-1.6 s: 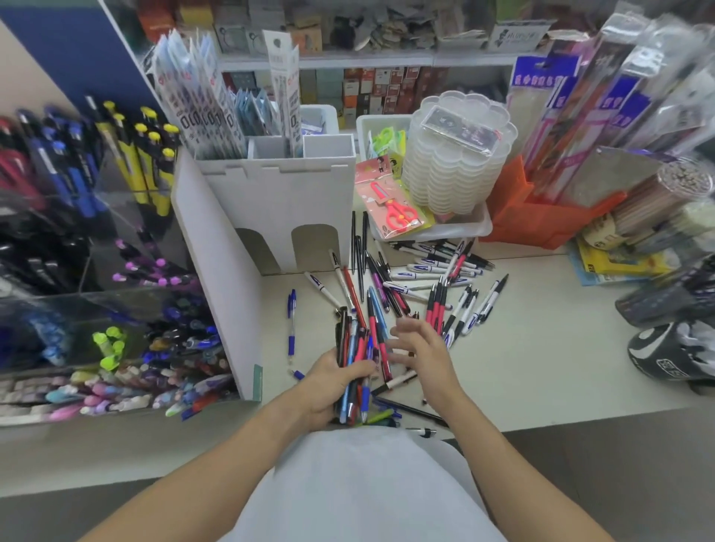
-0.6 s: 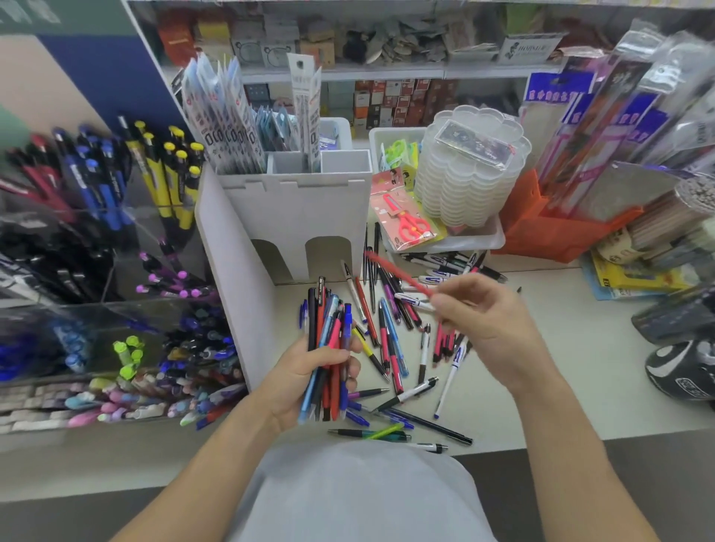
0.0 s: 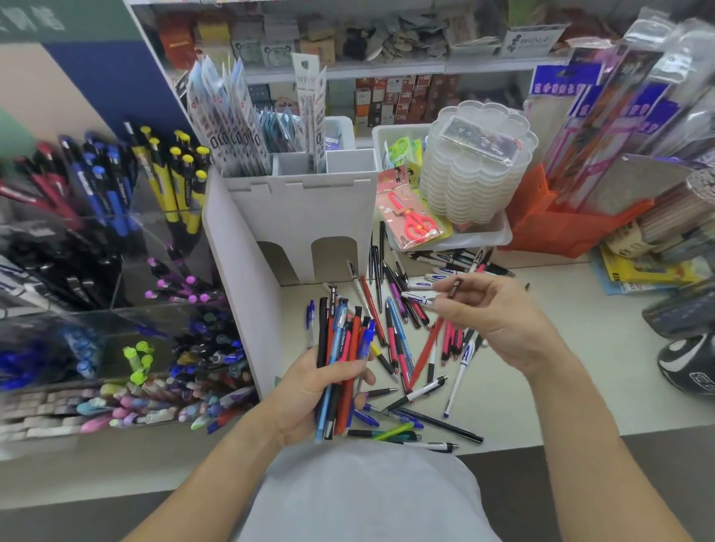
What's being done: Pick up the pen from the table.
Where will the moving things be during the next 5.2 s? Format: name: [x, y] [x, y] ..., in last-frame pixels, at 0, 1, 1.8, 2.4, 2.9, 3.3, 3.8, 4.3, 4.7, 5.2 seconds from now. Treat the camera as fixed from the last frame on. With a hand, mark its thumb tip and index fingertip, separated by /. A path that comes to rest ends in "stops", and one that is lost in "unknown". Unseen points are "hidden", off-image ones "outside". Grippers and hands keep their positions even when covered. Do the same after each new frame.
bunch of blue, black and red pens: [341, 363] [342, 379] [336, 370] [347, 380] [349, 381] [329, 375] [346, 384] stops
orange-red pens: [431, 339] [369, 398] [406, 352] [366, 392] [377, 376] [432, 314] [377, 391] [368, 392] [410, 363] [422, 352]
light blue pen: [331, 369] [331, 386] [327, 375] [341, 385] [345, 387] [329, 377] [343, 393] [336, 393] [338, 387] [337, 396]
left hand: [367, 366]/[369, 353] [376, 377]/[372, 375] [364, 358]/[363, 354] [369, 371]/[377, 365] [376, 376]/[380, 374] [361, 364]/[368, 364] [390, 404]/[385, 388] [382, 393]/[374, 391] [371, 381]/[376, 373] [376, 397]/[362, 398]
right hand: [434, 309]/[433, 289] [382, 356]/[375, 337] [427, 308]/[419, 306] [368, 331]/[376, 330] [381, 323]/[382, 328] [465, 282]/[457, 283] [379, 342]/[383, 349] [363, 344]/[359, 350] [409, 311]/[405, 332] [366, 347]/[372, 351]

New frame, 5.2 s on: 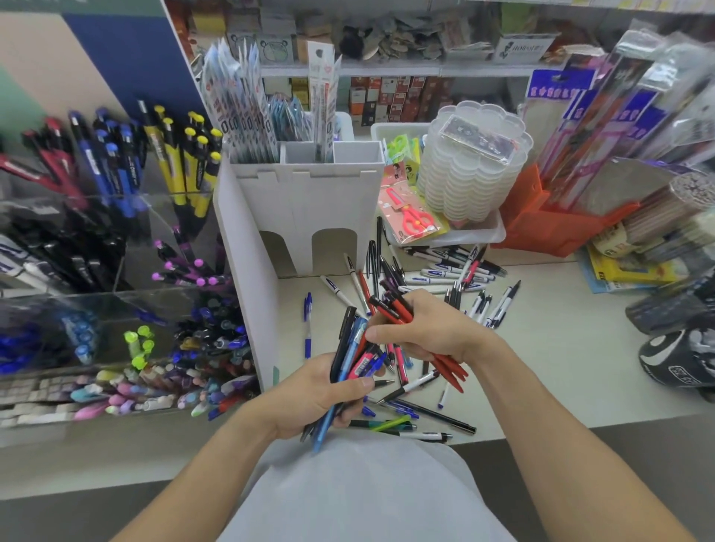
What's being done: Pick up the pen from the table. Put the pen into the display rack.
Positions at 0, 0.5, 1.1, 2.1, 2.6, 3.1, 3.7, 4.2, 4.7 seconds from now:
bunch of blue, black and red pens: [344, 371] [313, 359] [342, 331] [85, 393] [22, 365] [19, 357] [69, 397] [46, 393] outside
orange-red pens: [422, 341] [478, 319] [405, 388] [183, 307] [125, 311] [147, 254] [91, 272] stops
clear pen with blue cap: hidden [330, 348] [365, 334] [109, 369] [57, 346] [44, 331] [100, 404] [96, 322] outside
pink and black pen: hidden hidden hidden [92, 365] [33, 336] [24, 323] [78, 363] [53, 364] outside
yellow and black pen: hidden hidden hidden hidden hidden hidden hidden [71, 357] outside
light blue pen: [340, 382] [313, 368] [337, 344] [84, 406] [22, 378] [24, 367] [59, 409] [41, 414] outside
left hand: [378, 383]/[364, 385] [355, 350]/[341, 364] [383, 341]/[356, 359] [132, 362]/[144, 396] [73, 340]/[93, 323] [62, 327]/[85, 336] [98, 370]/[133, 380] [93, 368]/[118, 359] outside
right hand: [369, 335]/[374, 339] [456, 275]/[453, 280] [392, 323]/[389, 358] [144, 261]/[174, 304] [105, 287]/[108, 298] [101, 250]/[130, 251] [96, 336]/[102, 311] [103, 287]/[106, 259] outside

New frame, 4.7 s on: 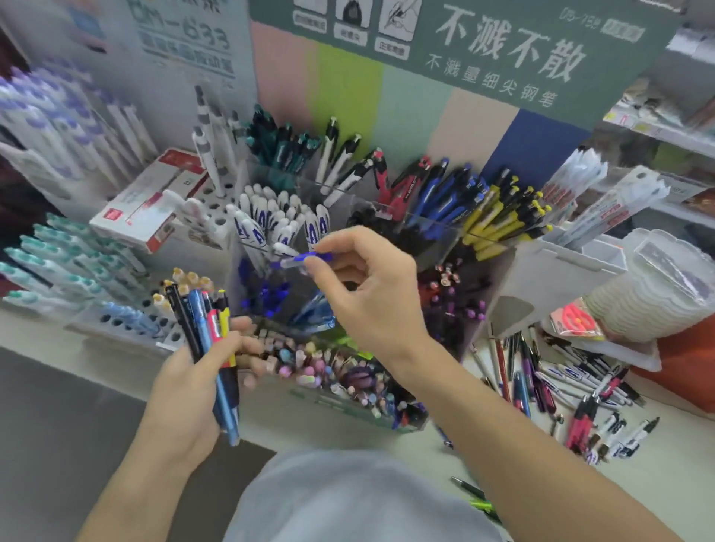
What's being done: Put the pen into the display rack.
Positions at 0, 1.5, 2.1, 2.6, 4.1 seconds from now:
bunch of blue, black and red pens: [209, 352] [278, 359] [351, 283] [451, 225] [351, 148]
pink and black pen: [214, 330] [337, 312] [481, 257] [488, 237] hidden
yellow and black pen: [226, 330] [345, 322] [483, 283] [503, 252] [508, 212]
light blue pen: [213, 364] [280, 369] [363, 285] [461, 231] [363, 158]
left hand: [239, 333]/[252, 321] [315, 348]/[333, 339] [392, 293]/[390, 296] [485, 256]/[465, 251] [397, 170]/[357, 169]
right hand: [314, 262]/[319, 252] [359, 286]/[364, 289] [524, 263]/[521, 256] [518, 236]/[524, 207] [478, 222]/[521, 172]

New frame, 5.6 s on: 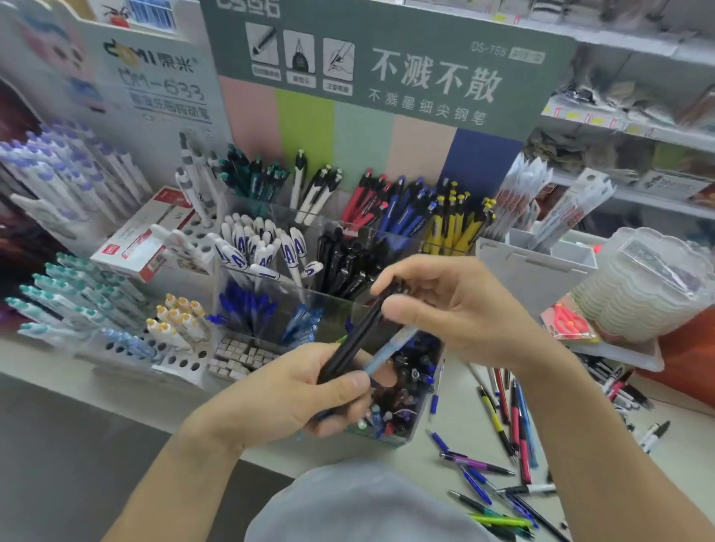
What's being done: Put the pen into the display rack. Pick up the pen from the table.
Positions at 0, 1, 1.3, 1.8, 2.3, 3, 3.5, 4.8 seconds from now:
light blue pen: [378, 360] [310, 303] [334, 344] [357, 284] [364, 253] [298, 326] hidden hidden
bunch of black, white and green pens: [486, 492] [486, 492] [486, 492] [486, 492] [486, 492] [486, 492] [476, 485] [496, 436]
left hand: [371, 372]/[389, 385] [300, 306]/[328, 320] [324, 346]/[321, 361] [354, 289]/[355, 288] [277, 254]/[286, 243] [298, 348]/[286, 317] [493, 474]/[488, 467] [515, 458]/[507, 458]
right hand: [385, 302]/[373, 291] [330, 276]/[317, 247] [325, 319]/[346, 345] [376, 250]/[378, 263] [401, 239]/[402, 233] [371, 340]/[367, 327] [474, 515]/[479, 484] [625, 496]/[625, 511]

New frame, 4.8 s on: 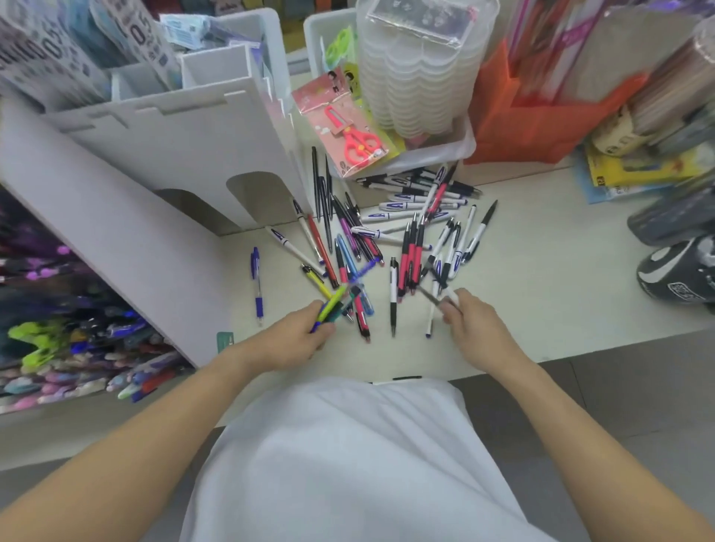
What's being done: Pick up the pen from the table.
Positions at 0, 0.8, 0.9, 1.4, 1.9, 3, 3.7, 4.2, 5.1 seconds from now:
bunch of black, white and green pens: [337, 302] [343, 295] [338, 297] [308, 306] [278, 315] [289, 311] [313, 340] [276, 332] [237, 363]
pair of clear pens with blue grips: hidden hidden hidden hidden hidden hidden hidden [283, 295] [242, 320]
left hand: [334, 324]/[325, 328] [339, 284]/[341, 283] [337, 278]/[339, 285] [333, 290]/[331, 290] [308, 320]/[297, 307] [326, 321]/[322, 300] [351, 365]/[352, 356] [310, 355]/[317, 332] [287, 379]/[278, 355]
right hand: [445, 304]/[448, 315] [349, 289]/[346, 305] [341, 288]/[346, 299] [321, 326]/[317, 320] [323, 302]/[329, 302] [304, 283]/[338, 256] [312, 301]/[316, 281] [317, 282]/[309, 269] [262, 285]/[254, 285]

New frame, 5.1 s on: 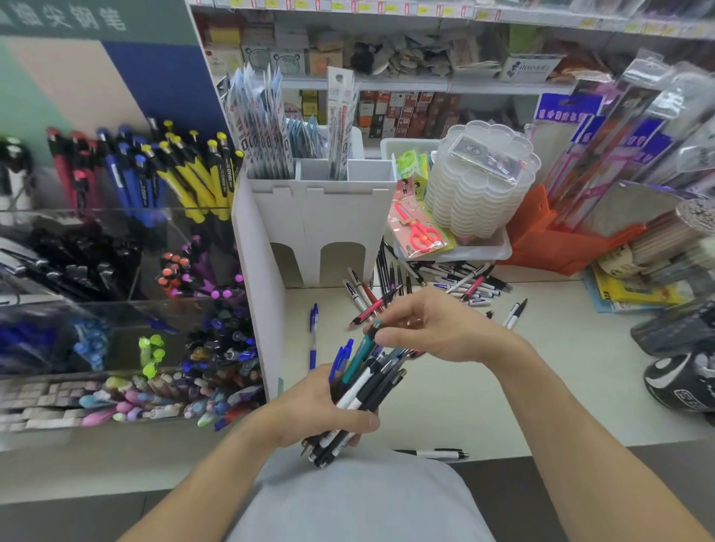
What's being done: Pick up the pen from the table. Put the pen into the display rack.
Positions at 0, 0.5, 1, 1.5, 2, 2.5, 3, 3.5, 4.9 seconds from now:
bunch of black, white and green pens: [357, 397] [348, 398] [336, 396] [328, 396] [307, 396] [299, 399] [282, 403] [48, 446] outside
pair of clear pens with blue grips: [340, 363] [348, 347] [356, 329] [367, 308] [388, 383] [359, 429] [366, 392] [19, 322] outside
left hand: [382, 422]/[364, 401] [369, 414]/[357, 394] [357, 418]/[346, 398] [352, 418]/[342, 400] [332, 419]/[324, 396] [324, 412]/[312, 398] [307, 421]/[299, 399] [98, 460]/[81, 452] [31, 479]/[3, 437]
right hand: [373, 333]/[366, 333] [351, 333]/[345, 330] [368, 291]/[366, 299] [344, 310]/[342, 319] [368, 368]/[373, 376] [354, 359]/[347, 358] [368, 354]/[370, 351] [77, 270]/[70, 255] outside

